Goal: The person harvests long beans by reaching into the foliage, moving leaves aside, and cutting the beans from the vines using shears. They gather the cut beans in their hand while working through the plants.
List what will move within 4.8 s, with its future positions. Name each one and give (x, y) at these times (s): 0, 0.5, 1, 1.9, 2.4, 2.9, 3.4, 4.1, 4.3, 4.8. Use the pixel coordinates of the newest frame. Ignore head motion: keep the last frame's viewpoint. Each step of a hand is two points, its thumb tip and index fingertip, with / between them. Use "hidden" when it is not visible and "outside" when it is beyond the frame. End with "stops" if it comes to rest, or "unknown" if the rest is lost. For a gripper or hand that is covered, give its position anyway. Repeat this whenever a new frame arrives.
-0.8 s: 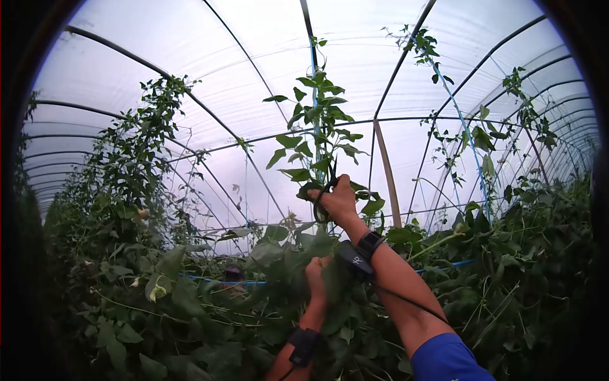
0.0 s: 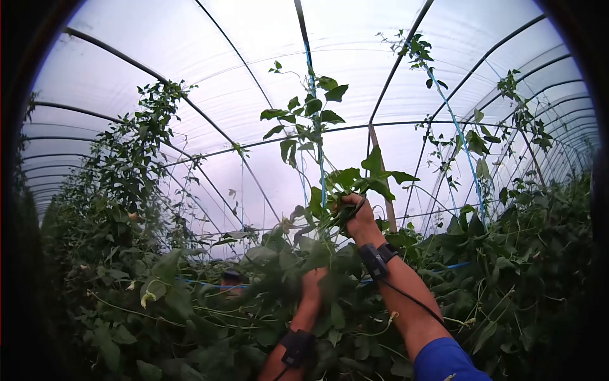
black-handled shears: (350, 210) (353, 220) (351, 241) (348, 277) (369, 304) (368, 285) (400, 284) (433, 342) (426, 334) (367, 297)
bunch of leafy bean vines: (328, 210) (329, 214) (331, 247) (323, 248) (321, 257) (329, 254) (321, 265) (310, 270) (309, 272) (310, 263)
left hand: (324, 259)/(327, 272) (322, 262)/(323, 264) (322, 270)/(317, 263) (314, 237)/(315, 245) (294, 248)/(303, 257) (304, 272)/(319, 278) (291, 290)/(304, 301) (289, 295)/(298, 318) (293, 293)/(302, 312) (276, 266)/(288, 279)
right hand: (345, 195)/(343, 195) (336, 216)/(335, 212) (345, 280)/(343, 266) (325, 301)/(325, 279) (355, 300)/(356, 284) (368, 284)/(371, 274) (386, 289)/(389, 278) (423, 357)/(434, 342) (417, 346)/(422, 325) (367, 310)/(374, 285)

